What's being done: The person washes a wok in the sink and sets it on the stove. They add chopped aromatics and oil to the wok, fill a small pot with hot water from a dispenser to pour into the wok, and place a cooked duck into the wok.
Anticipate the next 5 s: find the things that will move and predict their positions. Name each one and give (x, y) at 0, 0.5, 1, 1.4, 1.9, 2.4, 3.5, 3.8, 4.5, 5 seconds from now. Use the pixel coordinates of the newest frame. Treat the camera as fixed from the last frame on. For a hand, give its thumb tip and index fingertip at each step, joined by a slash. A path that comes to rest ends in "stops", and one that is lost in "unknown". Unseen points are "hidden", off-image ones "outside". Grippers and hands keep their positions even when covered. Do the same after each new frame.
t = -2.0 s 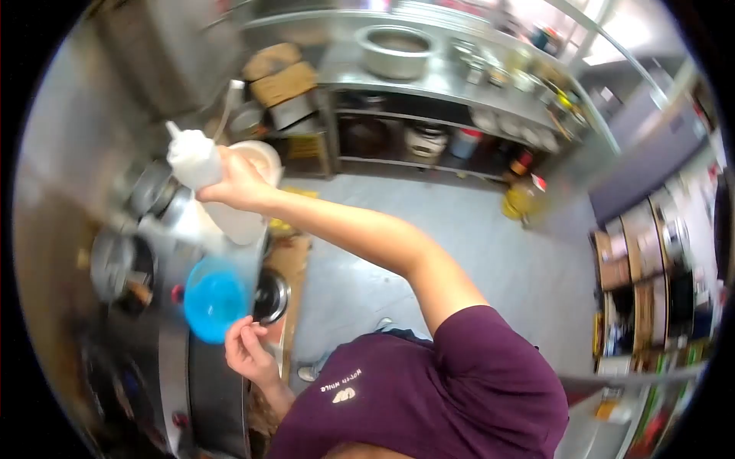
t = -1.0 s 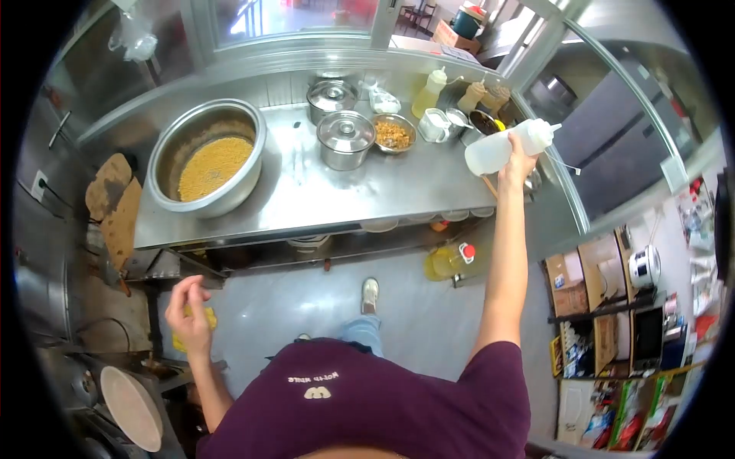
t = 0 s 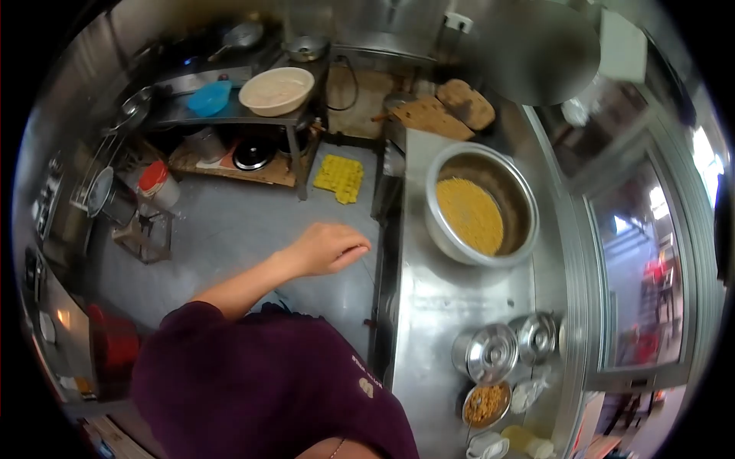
small metal ladle: hidden (304, 53) (304, 53) (304, 53) (299, 42) (303, 51) (248, 34) (241, 39) stops
aluminium saucepan with wooden handle: (305, 48) (305, 48) (305, 48) (305, 48) (305, 48) (305, 48) (305, 48) (309, 51) (292, 38) (363, 55)
left hand: (362, 248)/(361, 246) (224, 122)/(228, 123) (198, 96)/(201, 95) (185, 87)/(186, 88) (200, 59)/(201, 61) (215, 52)/(219, 55) (191, 74)/(195, 75) (183, 85)/(186, 87) outside outside
right hand: (543, 395)/(552, 405) (456, 140)/(471, 134) (305, 47)/(309, 49) (299, 54)/(306, 50) (297, 48)/(301, 45) (301, 51)/(299, 54) (247, 31)/(252, 34) (307, 57)/(310, 59) (274, 51)/(278, 54) (329, 68)/(334, 70)

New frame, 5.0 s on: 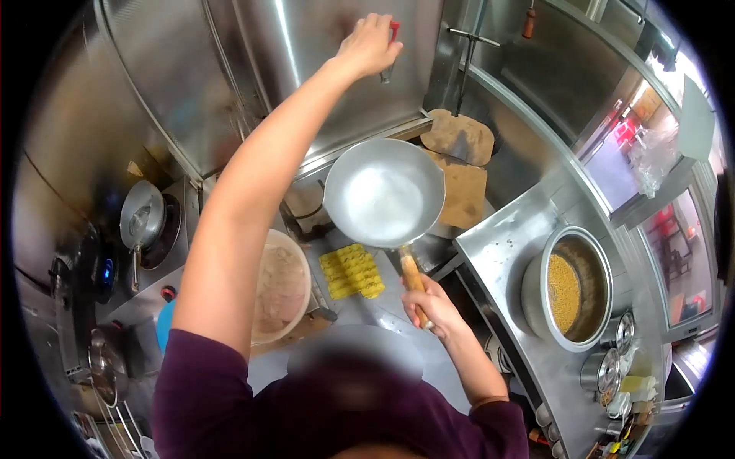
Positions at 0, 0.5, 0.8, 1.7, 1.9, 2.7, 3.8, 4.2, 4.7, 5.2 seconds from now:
aluminium saucepan with wooden handle: (384, 193) (386, 164) (389, 155) (388, 158) (388, 159) (393, 155) stops
red tap lever: (394, 30) (387, 55) (387, 55) (387, 55) (387, 55) (387, 55) (387, 55) (387, 55) (387, 55) (407, 56)
left hand: (397, 40)/(388, 23) (329, 106)/(329, 77) (250, 301)/(240, 287) (359, 433)/(361, 431) (353, 429)/(354, 427) (354, 432)/(357, 430) (353, 432)/(358, 430) (351, 431)/(356, 428) (257, 213)/(245, 190) (407, 62)/(399, 62)
right hand: (404, 297)/(401, 283) (411, 245)/(408, 241) (423, 229)/(419, 229) (422, 225)/(414, 223) (423, 225)/(415, 224) (427, 224)/(419, 221) (427, 223)/(422, 222) (427, 223)/(421, 222) (430, 218)/(427, 220) (439, 206)/(435, 215)

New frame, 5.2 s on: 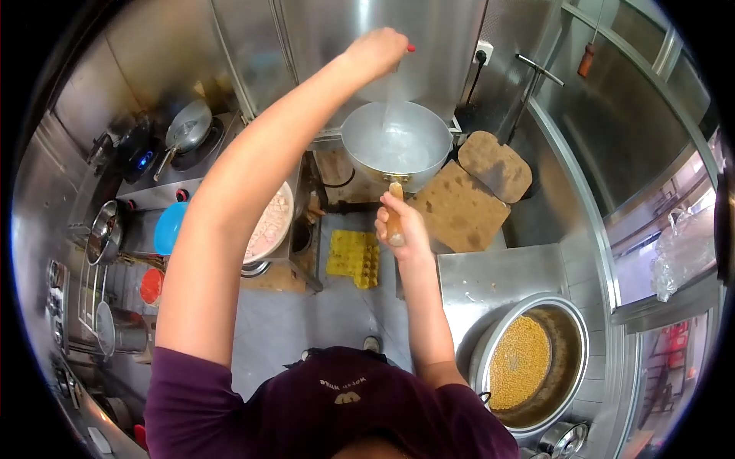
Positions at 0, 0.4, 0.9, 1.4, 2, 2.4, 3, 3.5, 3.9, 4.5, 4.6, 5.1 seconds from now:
aluminium saucepan with wooden handle: (396, 141) (394, 142) (389, 143) (391, 143) (392, 145) (391, 146) (392, 146) (391, 145) (387, 140) (293, 164) (255, 171) (124, 163)
red tap lever: (408, 48) (408, 50) hidden hidden hidden hidden hidden hidden (396, 31) (388, 29) stops
left hand: (398, 52)/(394, 51) (399, 52)/(398, 53) (392, 54)/(391, 57) (392, 56)/(394, 54) (395, 55)/(394, 58) (396, 54)/(394, 57) (397, 55)/(395, 58) (395, 56)/(392, 57) (389, 31)/(391, 23) (177, 312)/(170, 304) (189, 369)/(186, 367) (176, 369)/(181, 370)
right hand: (389, 193)/(386, 202) (385, 197)/(386, 203) (382, 196)/(385, 203) (387, 193)/(392, 207) (388, 191)/(392, 203) (388, 191)/(392, 203) (389, 190)/(388, 196) (392, 185)/(387, 194) (389, 194)/(389, 198) (318, 224)/(312, 223) (277, 227)/(272, 227) (134, 181)/(135, 180)

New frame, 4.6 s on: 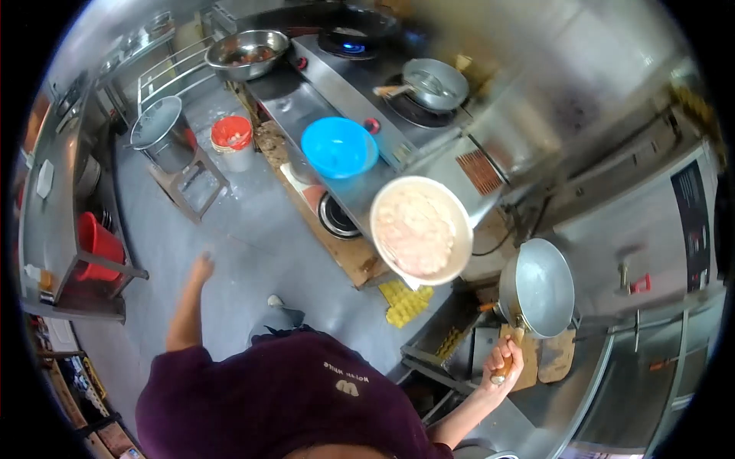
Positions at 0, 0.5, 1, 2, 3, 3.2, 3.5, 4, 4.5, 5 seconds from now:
aluminium saucepan with wooden handle: (539, 288) (418, 69) outside outside (496, 293) (499, 380) (549, 350) (576, 316) (576, 331) (570, 339)
red tap lever: (641, 283) (641, 283) (641, 283) (641, 283) (641, 283) (641, 283) (643, 287) (626, 290) hidden hidden
left hand: (212, 264)/(210, 258) (194, 244)/(197, 248) (193, 233)/(195, 239) (189, 170)/(191, 173) (284, 197)/(285, 203) (447, 213)/(451, 218) (634, 296)/(644, 287) (632, 305)/(633, 302) (628, 310)/(632, 309) (619, 310)/(621, 300)
right hand: (514, 341)/(510, 335) (423, 111)/(424, 111) (377, 8)/(382, 11) (356, 4)/(357, 6) (400, 334)/(407, 331) (424, 401)/(428, 399) (488, 387)/(489, 382) (538, 362)/(537, 355) (552, 368)/(547, 360) (554, 369)/(550, 362)

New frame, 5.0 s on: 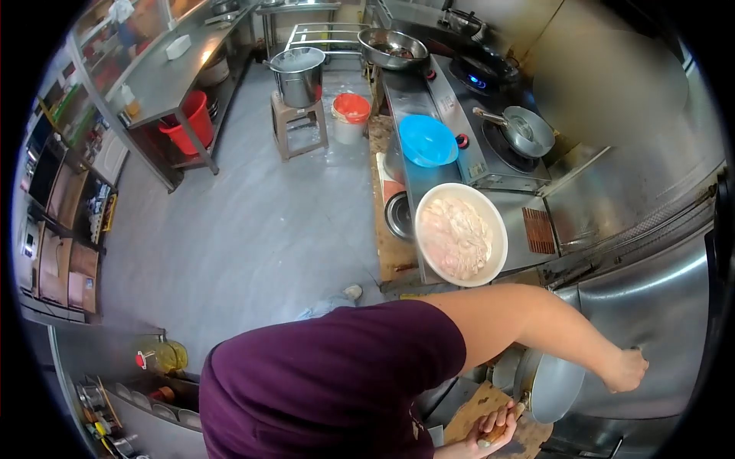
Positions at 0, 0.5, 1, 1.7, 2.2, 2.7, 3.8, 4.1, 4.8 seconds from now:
left hand: (616, 390)/(622, 380) (616, 390)/(623, 379) (625, 375)/(632, 381) stops

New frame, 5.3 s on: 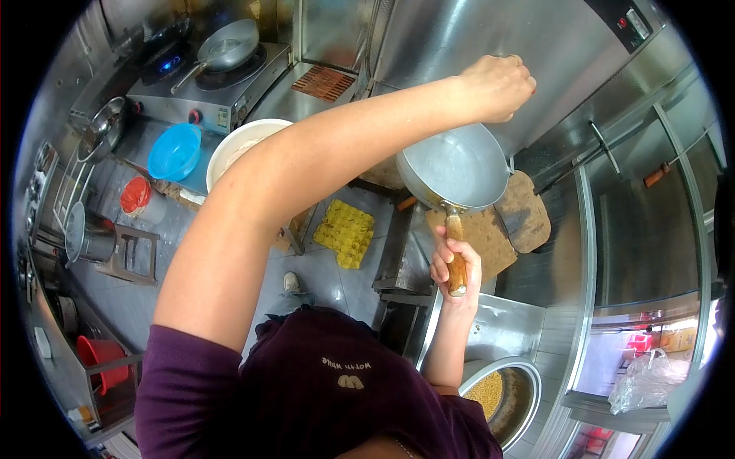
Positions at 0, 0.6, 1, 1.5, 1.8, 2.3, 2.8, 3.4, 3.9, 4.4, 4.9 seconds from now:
aluminium saucepan with wooden handle: (452, 165) (454, 165) (454, 166) (458, 167) (459, 168) (451, 176) (345, 148) (147, 94) (146, 29) (143, 24) (139, 22)
red tap lever: hidden hidden hidden (530, 88) (527, 85) (532, 64) (526, 62) stops
left hand: (509, 91)/(526, 84) (509, 91)/(526, 84) (509, 91)/(527, 85) (508, 86)/(529, 85) (511, 83)/(531, 82) (519, 71)/(546, 44) (161, 258)/(159, 247) (154, 325)/(158, 327) (93, 208)/(98, 207) (101, 102)/(110, 102) (106, 85)/(105, 89)
right hand: (455, 240)/(439, 229) (455, 239)/(439, 230) (455, 236)/(439, 229) (458, 230)/(443, 229) (453, 234)/(449, 241) (446, 235)/(449, 243) (365, 240)/(359, 230) (152, 124)/(152, 124) (151, 42)/(153, 43) (146, 29)/(146, 30) (141, 30)/(140, 32)

